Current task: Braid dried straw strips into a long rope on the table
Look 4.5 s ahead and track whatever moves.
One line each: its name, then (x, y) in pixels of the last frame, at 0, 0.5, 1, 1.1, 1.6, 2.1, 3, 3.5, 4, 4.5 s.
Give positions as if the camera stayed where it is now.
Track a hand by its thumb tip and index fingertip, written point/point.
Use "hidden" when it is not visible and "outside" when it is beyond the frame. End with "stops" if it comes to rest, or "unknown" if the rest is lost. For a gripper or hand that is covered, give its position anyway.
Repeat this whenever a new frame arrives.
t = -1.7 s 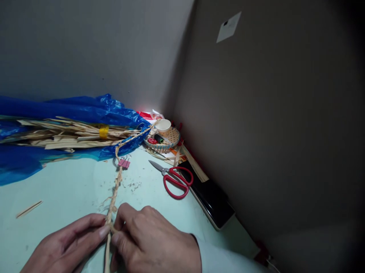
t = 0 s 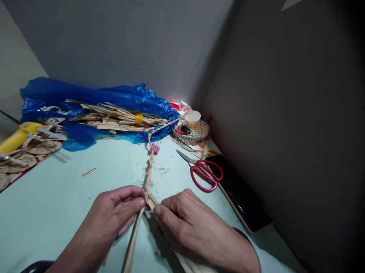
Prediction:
braided straw rope: (149, 171) (150, 172) (150, 173) (150, 174) (152, 173) (150, 173) (149, 174) (150, 176) (150, 178) (148, 179)
wide dried straw strip: (178, 254) (164, 252) (166, 252) (158, 254) (142, 253) (125, 253) (136, 254) (146, 267) outside hidden
left hand: (152, 203)/(148, 199) (153, 203)/(151, 196) (153, 202)/(151, 199) (152, 201)/(153, 200) (154, 197)/(156, 199) (154, 205)/(155, 198) (145, 200)/(139, 181) (136, 229)/(144, 217) (133, 223)/(136, 227) (153, 203)/(147, 215)
right hand: (156, 205)/(178, 234) (158, 216)/(177, 239) (158, 217)/(172, 235) (156, 217)/(168, 239) (149, 235)/(149, 219) (149, 199)/(147, 212) (145, 200)/(150, 224) (146, 201)/(144, 225) (141, 205)/(137, 228) (146, 209)/(143, 237)

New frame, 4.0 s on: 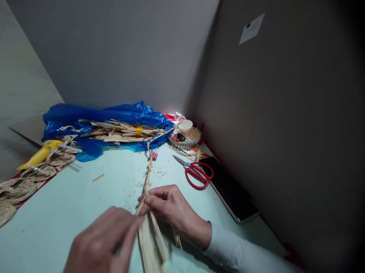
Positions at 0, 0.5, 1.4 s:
left hand: (136, 211)/(139, 216) (151, 196)/(147, 208) (153, 203)/(153, 205)
right hand: (142, 196)/(139, 214) (146, 201)/(144, 223) (144, 234)/(141, 226)

